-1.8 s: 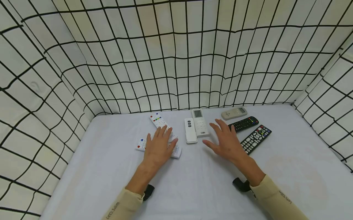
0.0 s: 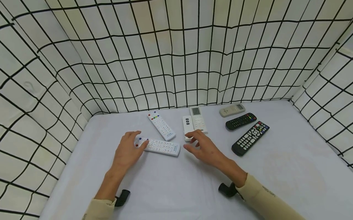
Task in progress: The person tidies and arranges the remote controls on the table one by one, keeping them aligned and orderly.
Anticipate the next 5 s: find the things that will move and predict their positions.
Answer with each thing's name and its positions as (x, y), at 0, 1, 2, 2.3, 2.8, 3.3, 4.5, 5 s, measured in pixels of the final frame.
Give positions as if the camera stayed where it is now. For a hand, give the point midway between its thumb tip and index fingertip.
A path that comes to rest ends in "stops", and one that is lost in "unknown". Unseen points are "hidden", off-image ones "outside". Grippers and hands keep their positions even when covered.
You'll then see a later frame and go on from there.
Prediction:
white TV remote with colored buttons: (157, 147) (157, 147) (157, 146) (157, 147) (157, 147) (155, 148) (151, 147) (149, 148)
left hand: (137, 137) (134, 142) (133, 145) (133, 145) (134, 145) (133, 143) (131, 134) (131, 133)
right hand: (178, 141) (173, 147) (170, 149) (169, 150) (169, 151) (166, 154) (156, 159) (152, 161)

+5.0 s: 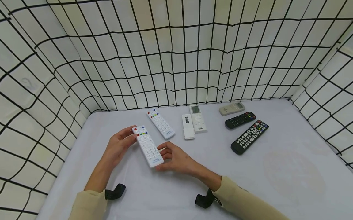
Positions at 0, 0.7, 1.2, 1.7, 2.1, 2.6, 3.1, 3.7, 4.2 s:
white TV remote with colored buttons: (148, 146) (145, 147) (144, 148) (143, 148) (141, 148) (138, 149) (136, 149) stops
right hand: (151, 159) (146, 158) (144, 158) (142, 158) (139, 158) (137, 159) (135, 159) stops

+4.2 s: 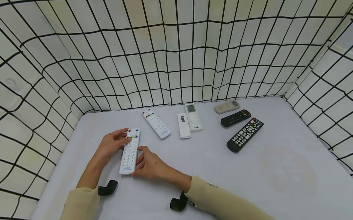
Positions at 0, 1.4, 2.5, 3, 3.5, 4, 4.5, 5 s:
left hand: (123, 133) (124, 135) (121, 132) (123, 125) (129, 121) (134, 120) (136, 119) (137, 116)
right hand: (128, 161) (129, 160) (132, 155) (140, 147) (149, 139) (155, 135) (158, 134) (160, 134)

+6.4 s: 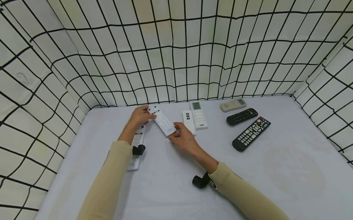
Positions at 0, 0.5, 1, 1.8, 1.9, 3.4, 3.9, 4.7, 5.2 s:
white TV remote with colored buttons: (162, 120) (163, 121) (162, 120) (162, 123) (162, 124) (160, 137) (159, 141) (158, 145) (158, 146)
left hand: (146, 111) (146, 112) (146, 110) (148, 112) (148, 114) (152, 124) (152, 126) (151, 129) (151, 129)
right hand: (165, 130) (165, 132) (166, 130) (163, 136) (162, 137) (157, 148) (156, 152) (155, 155) (156, 156)

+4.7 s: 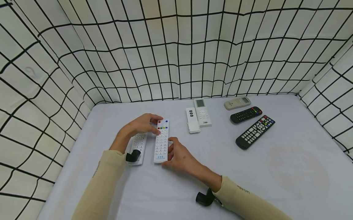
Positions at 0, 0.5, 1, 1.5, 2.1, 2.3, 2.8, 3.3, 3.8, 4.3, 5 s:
left hand: (155, 126) (155, 126) (155, 126) (155, 126) (155, 124) (156, 120) (164, 113) (170, 112) (173, 113) (175, 115) (180, 115)
right hand: (159, 151) (159, 152) (160, 152) (160, 152) (160, 148) (163, 146) (174, 139) (181, 134) (186, 132) (189, 131) (190, 132)

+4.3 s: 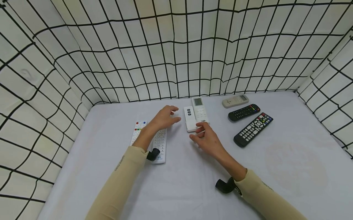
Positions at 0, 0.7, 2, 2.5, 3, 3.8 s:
left hand: (173, 114) (178, 114) (182, 113) (182, 115) stops

